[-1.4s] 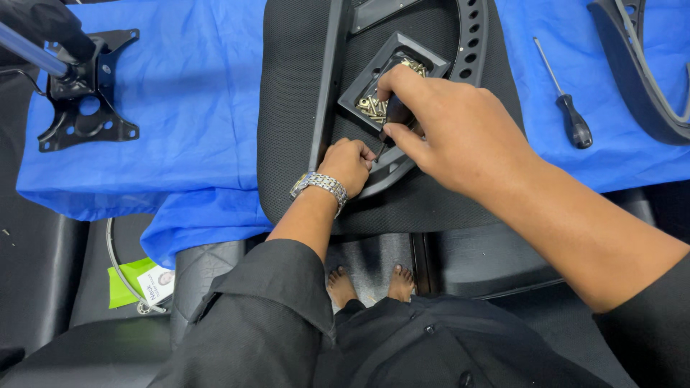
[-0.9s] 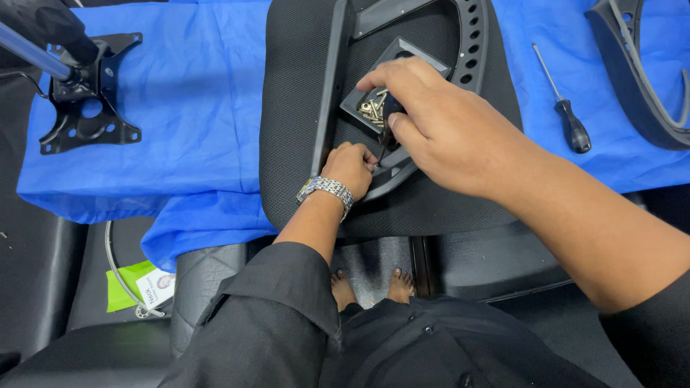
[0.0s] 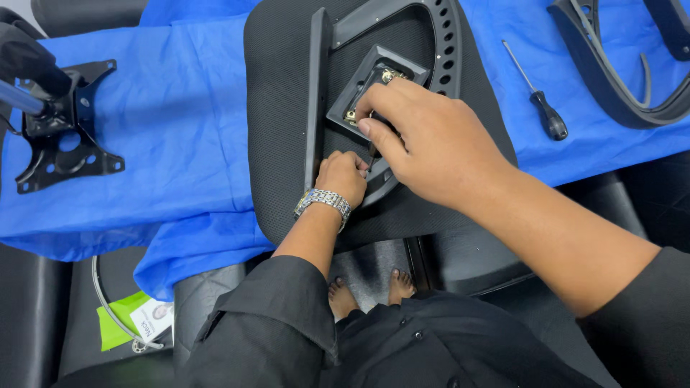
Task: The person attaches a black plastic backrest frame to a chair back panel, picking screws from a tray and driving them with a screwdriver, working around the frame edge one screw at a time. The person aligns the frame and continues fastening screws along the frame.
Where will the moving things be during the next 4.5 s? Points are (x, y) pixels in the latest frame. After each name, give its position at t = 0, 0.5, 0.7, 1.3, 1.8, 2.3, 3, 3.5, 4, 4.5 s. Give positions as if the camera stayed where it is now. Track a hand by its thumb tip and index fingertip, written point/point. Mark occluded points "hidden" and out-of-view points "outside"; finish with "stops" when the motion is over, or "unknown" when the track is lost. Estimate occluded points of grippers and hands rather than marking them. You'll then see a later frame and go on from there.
right hand: (367, 124)/(370, 112) (368, 120)/(367, 109) (361, 118)/(376, 112) (379, 114)/(392, 97) (371, 123)/(382, 101) (364, 127)/(374, 103) (374, 127)/(377, 96) (372, 131)/(366, 105) (378, 140)/(351, 94) (378, 127)/(359, 78)

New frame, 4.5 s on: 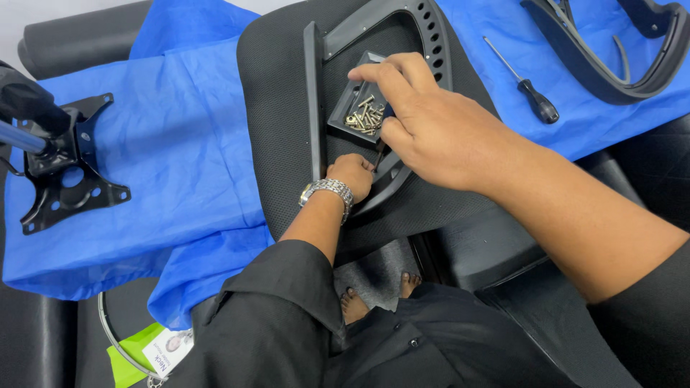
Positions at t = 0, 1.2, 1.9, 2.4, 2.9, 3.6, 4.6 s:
right hand: (386, 126)/(363, 80) (382, 121)/(378, 96) (405, 135)/(381, 103) (409, 130)/(385, 97) (390, 118)/(386, 92) (395, 116)/(395, 98) (404, 138)/(389, 114)

